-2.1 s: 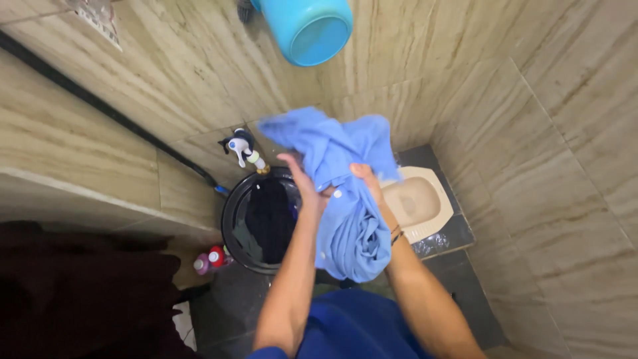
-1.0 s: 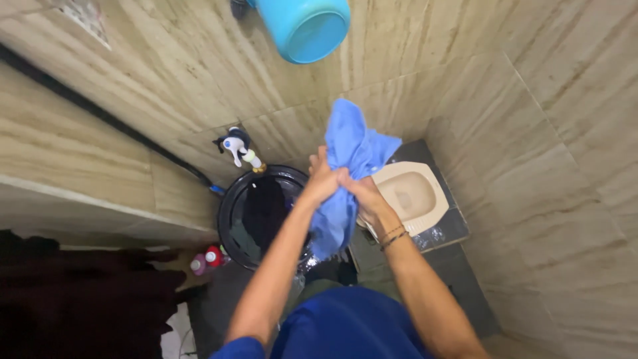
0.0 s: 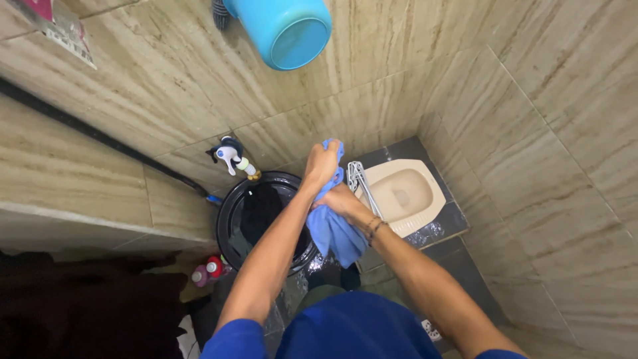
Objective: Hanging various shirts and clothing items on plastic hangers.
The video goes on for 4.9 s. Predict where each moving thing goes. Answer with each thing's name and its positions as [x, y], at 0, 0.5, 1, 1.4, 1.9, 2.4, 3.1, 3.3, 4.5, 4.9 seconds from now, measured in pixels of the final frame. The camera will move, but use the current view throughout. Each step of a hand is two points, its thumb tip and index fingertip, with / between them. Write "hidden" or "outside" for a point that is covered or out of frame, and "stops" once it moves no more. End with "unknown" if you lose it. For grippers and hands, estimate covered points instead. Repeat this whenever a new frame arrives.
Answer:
light blue button-up shirt: [332, 211] [324, 216] [326, 198] [328, 218] [324, 210] [325, 211] [319, 163] [314, 174] [326, 160] [332, 173]
left hand: [336, 139]/[334, 159] [316, 142]/[316, 157] [345, 146]/[349, 135] [316, 137]/[332, 156] [338, 125]/[332, 151] [324, 129]/[327, 149] [318, 162]/[296, 152] [294, 155]/[299, 150] [321, 154]/[319, 136] [316, 147]/[311, 132]
right hand: [313, 196]/[309, 191] [304, 189]/[321, 190] [303, 192]/[310, 179] [313, 193]/[306, 179] [309, 182]/[318, 177] [309, 176]/[318, 178] [312, 167]/[337, 153] [323, 187]/[320, 150] [340, 139]/[349, 105] [315, 193]/[314, 141]

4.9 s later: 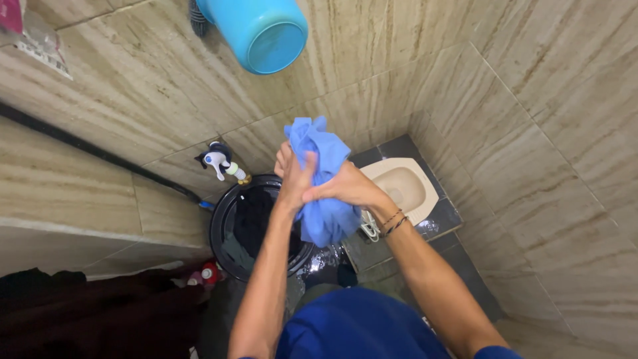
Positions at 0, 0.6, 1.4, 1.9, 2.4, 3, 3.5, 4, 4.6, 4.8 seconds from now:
light blue button-up shirt: [323, 177] [323, 216] [318, 216] [320, 213] [320, 215] [326, 195] [316, 170] [331, 156] [339, 123] [329, 111]
left hand: [306, 153]/[300, 138] [340, 159]/[329, 161] [317, 158]/[315, 165] [315, 160]/[313, 166] [315, 161]/[314, 168] [318, 159]/[310, 159] [316, 103]/[302, 116] [317, 101]/[313, 102] [311, 13]/[302, 50] outside/[297, 9]
right hand: [306, 199]/[303, 147] [310, 196]/[302, 190] [304, 191]/[311, 186] [304, 192]/[312, 187] [302, 192]/[310, 189] [313, 206]/[308, 159] [324, 160]/[329, 138] [367, 96]/[347, 90] [392, 68]/[372, 63] [356, 93]/[350, 59]

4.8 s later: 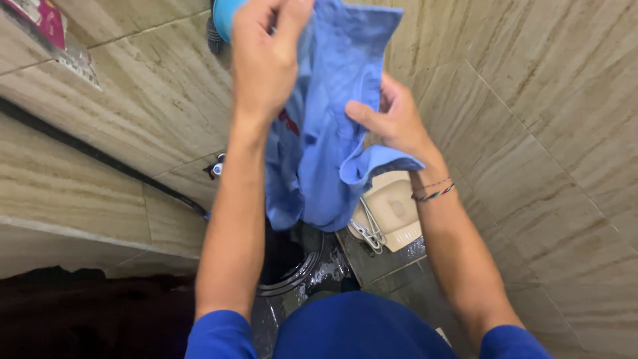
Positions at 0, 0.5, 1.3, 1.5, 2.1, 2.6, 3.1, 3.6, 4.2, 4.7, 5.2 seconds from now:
light blue button-up shirt: [327, 120] [326, 147] [328, 162] [321, 141] [340, 135] [324, 130] [347, 143] [325, 146] [328, 138] [341, 152] [345, 152]
left hand: outside/[298, 31] [298, 51]/[295, 77] [314, 101]/[334, 78] [298, 60]/[308, 39] [275, 51]/[266, 52] [256, 37]/[251, 44] [327, 112]/[330, 109] [280, 72]/[309, 74] [270, 77]/[309, 74] [294, 104]/[280, 107] [278, 97]/[273, 106]
right hand: [351, 104]/[346, 74] [349, 95]/[339, 95] [342, 138]/[357, 74] [364, 127]/[359, 118] [394, 98]/[386, 72] [374, 134]/[368, 86] [363, 63]/[360, 50] [346, 130]/[353, 108] [345, 113]/[346, 87] [383, 109]/[388, 82] [406, 110]/[412, 91]

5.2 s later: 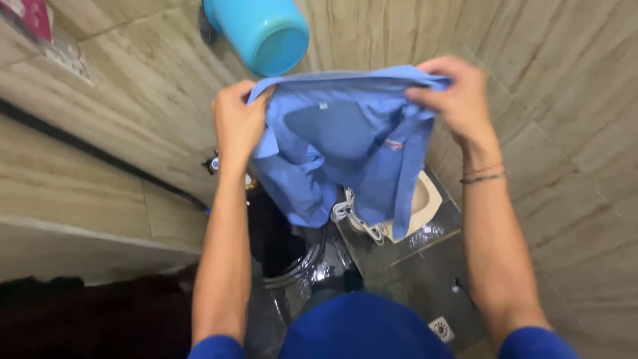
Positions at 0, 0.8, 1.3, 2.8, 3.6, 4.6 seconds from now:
light blue button-up shirt: [344, 140] [325, 150] [280, 187] [290, 177] [281, 188] [295, 177]
white plastic hanger: hidden hidden hidden hidden [344, 160] [344, 142]
left hand: [273, 82]/[268, 92] [278, 105]/[299, 101] [232, 166]/[250, 149] [279, 164]/[290, 164] [287, 152]/[289, 156] [251, 137]/[247, 137]
right hand: [407, 95]/[414, 74] [385, 130]/[347, 125] [360, 189]/[356, 194] [364, 205]/[360, 204] [341, 161]/[342, 161] [328, 126]/[334, 111]

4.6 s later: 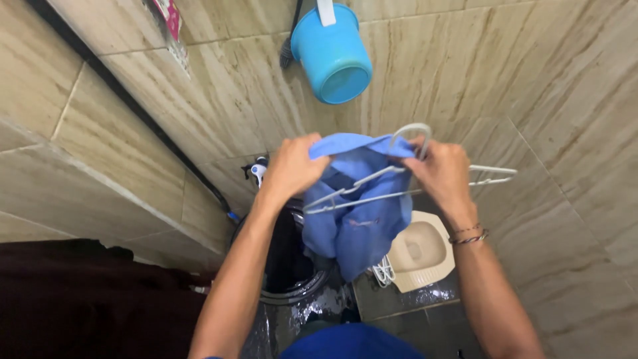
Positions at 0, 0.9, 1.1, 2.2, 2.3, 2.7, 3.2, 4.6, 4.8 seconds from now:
light blue button-up shirt: [357, 199] [359, 183] [350, 185] [318, 166] [320, 163] [333, 149] [338, 167] [374, 143] [369, 139]
white plastic hanger: [411, 177] [426, 162] [414, 163] [370, 106] [369, 102] [357, 105] [368, 112] [407, 47] [413, 50]
left hand: [329, 153]/[323, 151] [378, 155]/[357, 122] [360, 152]/[344, 150] [309, 94]/[282, 105] [306, 91]/[279, 100] [299, 94]/[271, 106] [315, 99]/[295, 107] [344, 62]/[307, 87] [354, 61]/[315, 88]
right hand: [399, 159]/[408, 147] [431, 118]/[440, 122] [413, 128]/[422, 129] [409, 153]/[405, 147] [439, 139]/[429, 125] [476, 93]/[473, 118] [430, 134]/[426, 137] [403, 138]/[452, 116] [402, 119]/[425, 87]

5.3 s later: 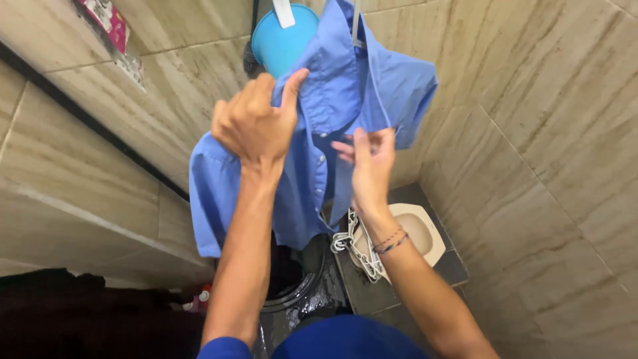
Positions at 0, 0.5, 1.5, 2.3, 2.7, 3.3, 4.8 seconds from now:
light blue button-up shirt: [314, 140] [310, 146] [341, 156] [334, 162] [335, 168] [335, 165] [349, 170]
white plastic hanger: [354, 60] [344, 75] [370, 70] [344, 98] [347, 105] [345, 108] [374, 104]
left hand: [304, 71]/[272, 101] [297, 93]/[263, 83] [345, 145]/[315, 106] [317, 121]/[301, 134] [322, 130]/[307, 145] [322, 143]/[311, 149] [344, 150]/[336, 154]
right hand: [361, 130]/[362, 130] [357, 121]/[358, 125] [344, 120]/[344, 111] [347, 154]/[361, 149] [337, 147]/[339, 152] [333, 149]/[335, 152] [346, 158]/[355, 158]

